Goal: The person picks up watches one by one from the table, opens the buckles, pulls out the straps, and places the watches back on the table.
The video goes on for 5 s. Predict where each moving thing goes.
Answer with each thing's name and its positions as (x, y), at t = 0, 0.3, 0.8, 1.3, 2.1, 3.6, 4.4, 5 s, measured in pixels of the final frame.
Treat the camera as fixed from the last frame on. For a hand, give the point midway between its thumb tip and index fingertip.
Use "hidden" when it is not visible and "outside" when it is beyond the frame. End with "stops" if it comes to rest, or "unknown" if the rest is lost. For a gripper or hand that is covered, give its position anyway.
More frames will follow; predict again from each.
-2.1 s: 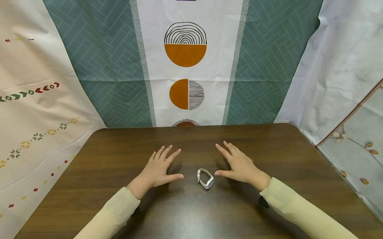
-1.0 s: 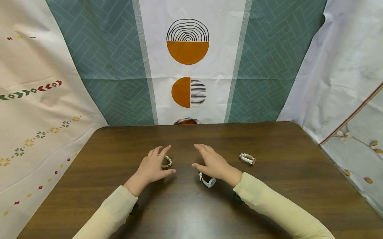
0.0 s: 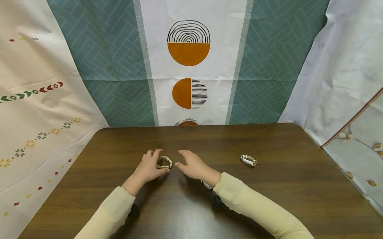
cream-strapped gold watch: (164, 163) (163, 162) (164, 162) (164, 162) (164, 162) (166, 159) (170, 159) (178, 158)
left hand: (163, 160) (161, 160) (159, 162) (159, 163) (159, 164) (162, 162) (167, 162) (172, 158)
right hand: (175, 157) (171, 158) (169, 160) (170, 162) (170, 163) (171, 161) (175, 160) (183, 158)

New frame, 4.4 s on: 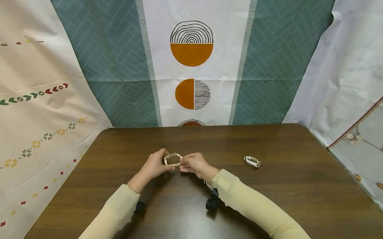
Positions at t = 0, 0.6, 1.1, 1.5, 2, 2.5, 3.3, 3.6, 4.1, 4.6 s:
cream-strapped gold watch: (173, 159) (180, 159) (185, 162) (186, 163) (192, 162) (199, 162) (205, 159) (206, 159) (209, 159) (209, 158)
left hand: (170, 163) (174, 159) (177, 159) (179, 160) (185, 161) (191, 163) (197, 161) (198, 160) (202, 161) (203, 159)
right hand: (178, 161) (185, 159) (189, 158) (192, 159) (198, 157) (204, 156) (209, 152) (210, 152) stops

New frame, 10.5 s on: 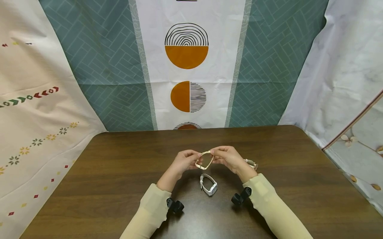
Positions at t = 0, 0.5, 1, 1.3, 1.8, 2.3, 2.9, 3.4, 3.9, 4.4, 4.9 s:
cream-strapped gold watch: (205, 161) (205, 161) (205, 163) (204, 164) (204, 165) (203, 166) (202, 167) (201, 167) (200, 164) (200, 165) (199, 168)

